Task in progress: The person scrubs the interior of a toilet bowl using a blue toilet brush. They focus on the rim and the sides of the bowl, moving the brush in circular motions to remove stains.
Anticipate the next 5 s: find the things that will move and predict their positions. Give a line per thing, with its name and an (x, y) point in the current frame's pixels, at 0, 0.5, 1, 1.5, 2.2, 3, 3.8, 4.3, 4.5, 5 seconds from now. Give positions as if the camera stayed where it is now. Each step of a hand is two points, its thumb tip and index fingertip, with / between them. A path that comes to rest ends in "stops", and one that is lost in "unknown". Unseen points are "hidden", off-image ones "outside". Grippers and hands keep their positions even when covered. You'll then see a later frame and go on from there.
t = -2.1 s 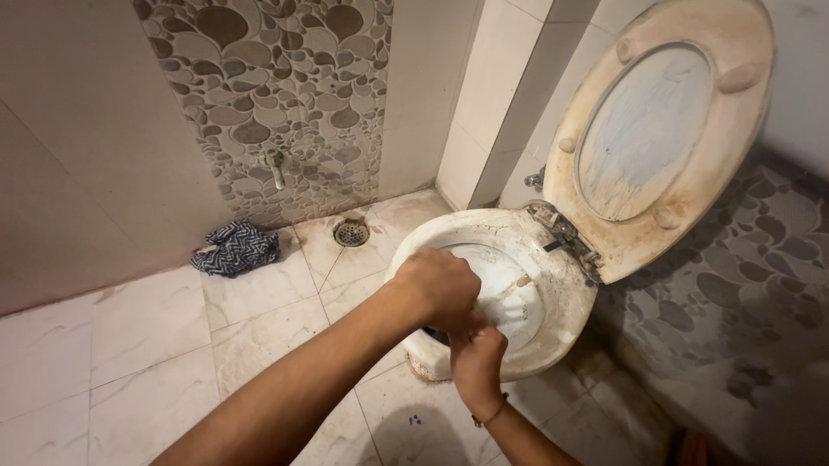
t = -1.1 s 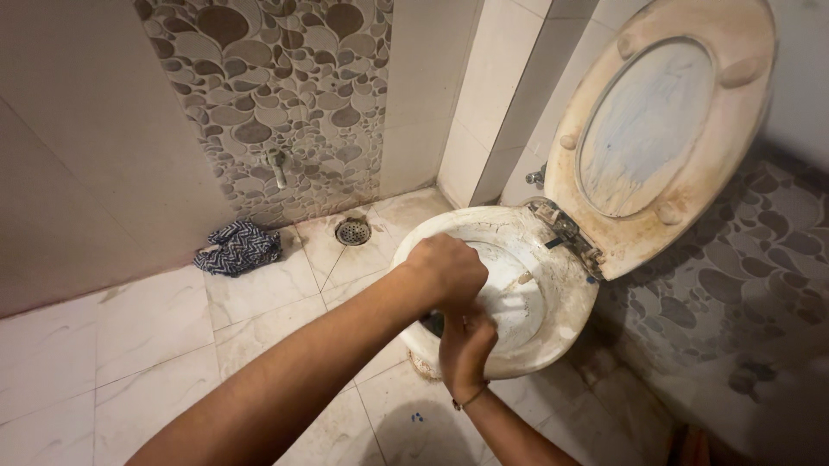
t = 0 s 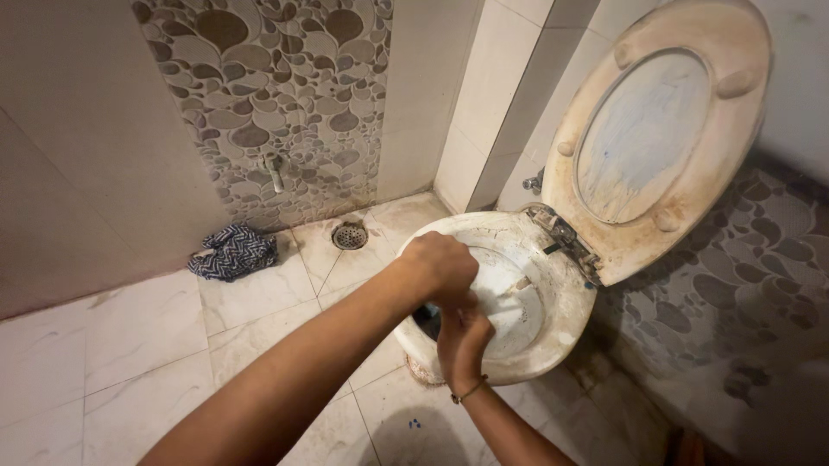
dark blue toilet brush: (426, 317) (422, 322) (427, 329) (424, 324) (426, 325) (433, 336) (438, 337) (451, 348) (450, 348) (468, 356)
left hand: (469, 311)/(450, 286) (469, 313)/(449, 292) (467, 317)/(445, 295) (469, 321)/(445, 296) (467, 319)/(444, 297) (470, 322)/(445, 306) (482, 326)/(451, 306) (496, 328)/(459, 318) (495, 324)/(455, 314) (508, 324)/(470, 323)
right hand: (447, 302)/(445, 301) (447, 306)/(445, 305) (449, 311)/(447, 312) (444, 313)/(444, 314) (452, 313)/(451, 315) (447, 317)/(454, 338) (456, 321)/(458, 327) (471, 332)/(466, 328) (471, 327)/(464, 325) (481, 333)/(482, 335)

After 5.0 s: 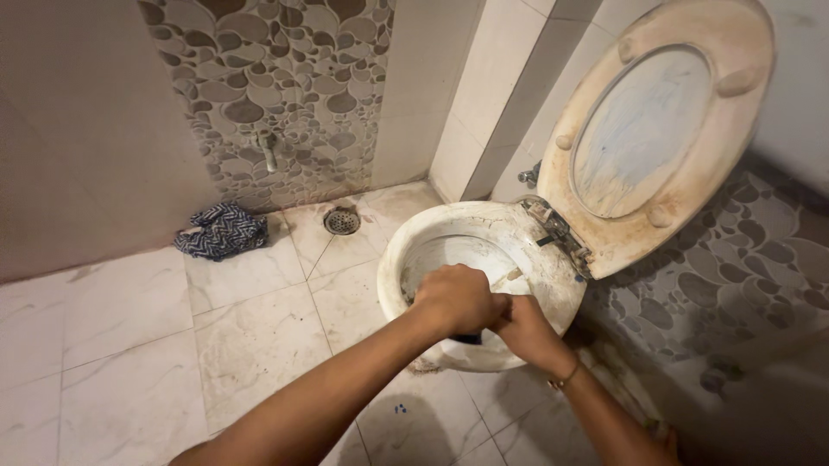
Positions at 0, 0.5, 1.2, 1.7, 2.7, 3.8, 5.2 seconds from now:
dark blue toilet brush: (468, 338) (476, 332) (495, 334) (501, 340) (506, 331) hidden (455, 332)
left hand: (510, 308)/(472, 305) (515, 303)/(477, 303) (519, 305)/(488, 307) (526, 310)/(494, 308) (520, 303)/(490, 310) (513, 308)/(489, 315) (502, 313)/(471, 304)
right hand: (481, 317)/(481, 319) (489, 316)/(489, 317) (500, 316)/(499, 313) (507, 321)/(510, 320) (509, 318)/(508, 316) (500, 319)/(500, 314) (480, 319)/(479, 316)

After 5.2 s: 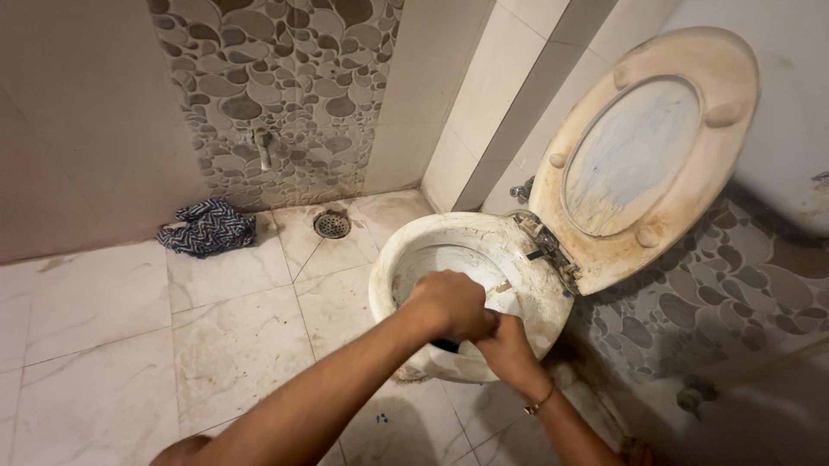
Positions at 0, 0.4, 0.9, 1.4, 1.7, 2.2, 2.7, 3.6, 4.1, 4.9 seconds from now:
dark blue toilet brush: (446, 344) (439, 344) (436, 335) (438, 337) (434, 329) (424, 324) stops
left hand: (495, 327)/(464, 316) (480, 338)/(449, 321) (477, 330)/(451, 312) (481, 327)/(450, 309) (474, 320)/(448, 302) (464, 324)/(436, 305) (465, 317)/(433, 298) (449, 294)/(448, 281) (451, 301)/(441, 286) (460, 305)/(438, 281)
right hand: (471, 331)/(469, 328) (457, 333)/(457, 331) (446, 321)/(449, 324) (450, 317)/(449, 317) (445, 309)/(443, 304) (439, 311)/(439, 306) (433, 306)/(428, 302) (448, 300)/(445, 288) (436, 302)/(433, 297) (436, 296)/(431, 287)

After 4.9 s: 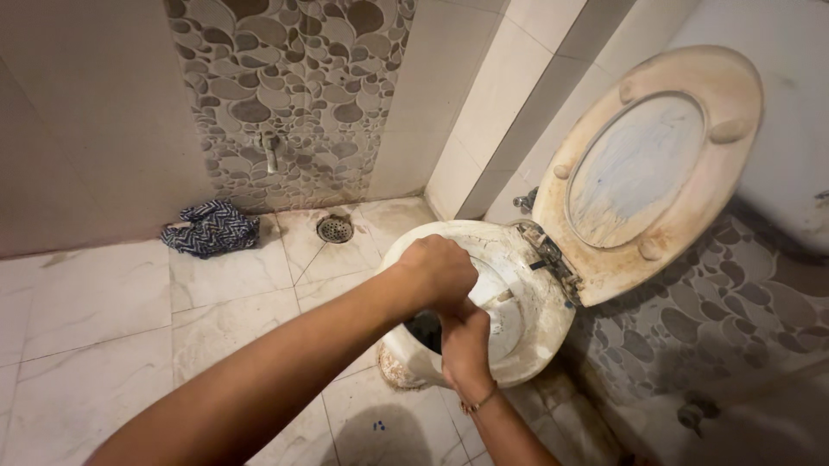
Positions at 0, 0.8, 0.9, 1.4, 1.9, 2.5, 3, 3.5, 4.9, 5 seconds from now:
dark blue toilet brush: (427, 328) (431, 336) (432, 331) (437, 343) (444, 340) (450, 346) (445, 348) (448, 347) hidden hidden
left hand: (462, 310)/(440, 286) (465, 315)/(436, 298) (465, 316)/(436, 299) (468, 313)/(438, 302) (475, 317)/(443, 309) (480, 321)/(450, 315) (491, 325)/(453, 317) (497, 327)/(459, 320) (511, 329)/(482, 330) (510, 331)/(482, 332)
right hand: (438, 301)/(433, 292) (439, 313)/(435, 313) (440, 317)/(436, 314) (443, 320)/(439, 322) (451, 325)/(447, 327) (455, 336)/(452, 329) (463, 335)/(459, 334) (463, 336)/(459, 335) (492, 344)/(489, 339) (494, 345)/(489, 339)

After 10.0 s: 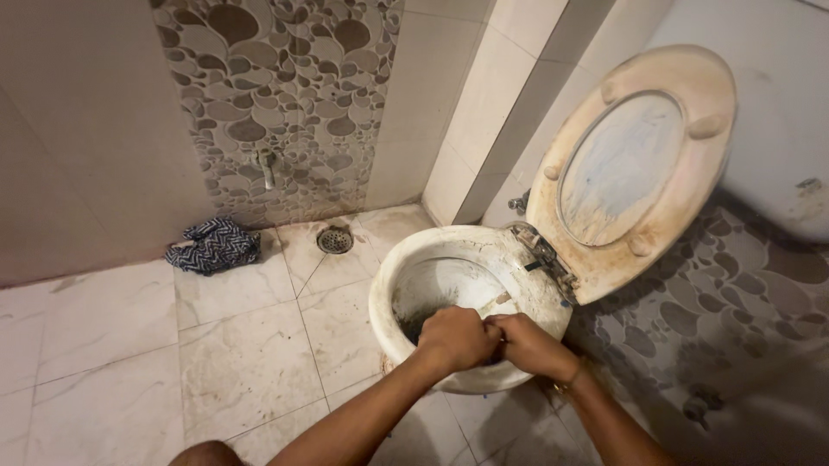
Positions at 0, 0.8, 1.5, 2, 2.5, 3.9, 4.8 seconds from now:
dark blue toilet brush: (494, 356) (492, 363) (491, 358) hidden hidden (451, 360) (450, 358)
left hand: (495, 334)/(470, 344) (494, 339)/(469, 348) (495, 334)/(474, 342) (490, 338)/(468, 351) (488, 346)/(459, 351) (488, 342)/(458, 335) (498, 352)/(463, 337)
right hand: (498, 353)/(487, 346) (495, 354)/(481, 348) (498, 349)/(483, 341) (488, 355)/(475, 343) (481, 359)/(473, 350) (466, 349)/(461, 344) (466, 352)/(465, 349)

